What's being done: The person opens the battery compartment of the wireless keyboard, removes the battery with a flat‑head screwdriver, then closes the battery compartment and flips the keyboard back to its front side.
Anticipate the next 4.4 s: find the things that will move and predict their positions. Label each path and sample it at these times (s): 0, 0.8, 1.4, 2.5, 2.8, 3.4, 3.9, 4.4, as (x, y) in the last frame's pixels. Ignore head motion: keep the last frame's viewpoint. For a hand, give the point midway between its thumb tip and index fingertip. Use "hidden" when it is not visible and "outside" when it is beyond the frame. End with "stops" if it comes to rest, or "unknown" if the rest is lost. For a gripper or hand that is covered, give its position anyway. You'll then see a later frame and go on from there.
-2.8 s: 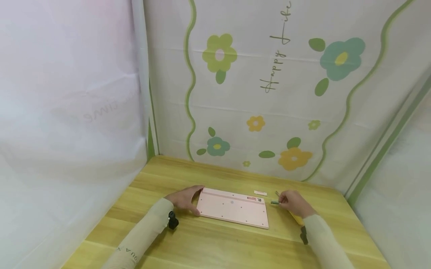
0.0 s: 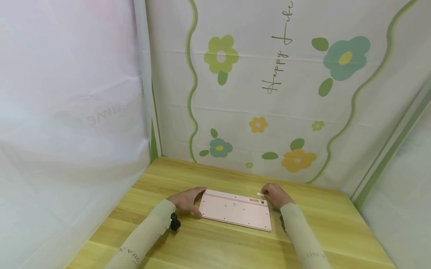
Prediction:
right hand: (263, 197) (264, 198) (262, 199) (257, 201) (257, 201) (256, 204) (263, 206) (267, 217)

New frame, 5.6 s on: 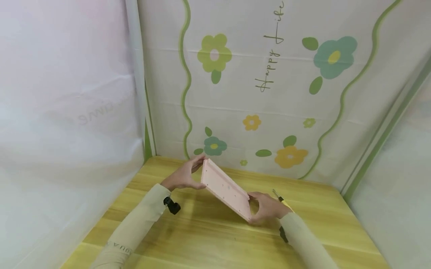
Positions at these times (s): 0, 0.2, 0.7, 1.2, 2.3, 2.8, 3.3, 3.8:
pink wireless keyboard: (226, 190) (227, 187) (232, 182) (236, 182) (240, 180) (237, 182) (228, 194) (229, 200)
left hand: (206, 171) (213, 162) (232, 153) (241, 164) (233, 204) (209, 192) (199, 191) (200, 195)
right hand: (249, 209) (248, 202) (250, 163) (240, 154) (247, 155) (265, 172) (260, 198) (259, 206)

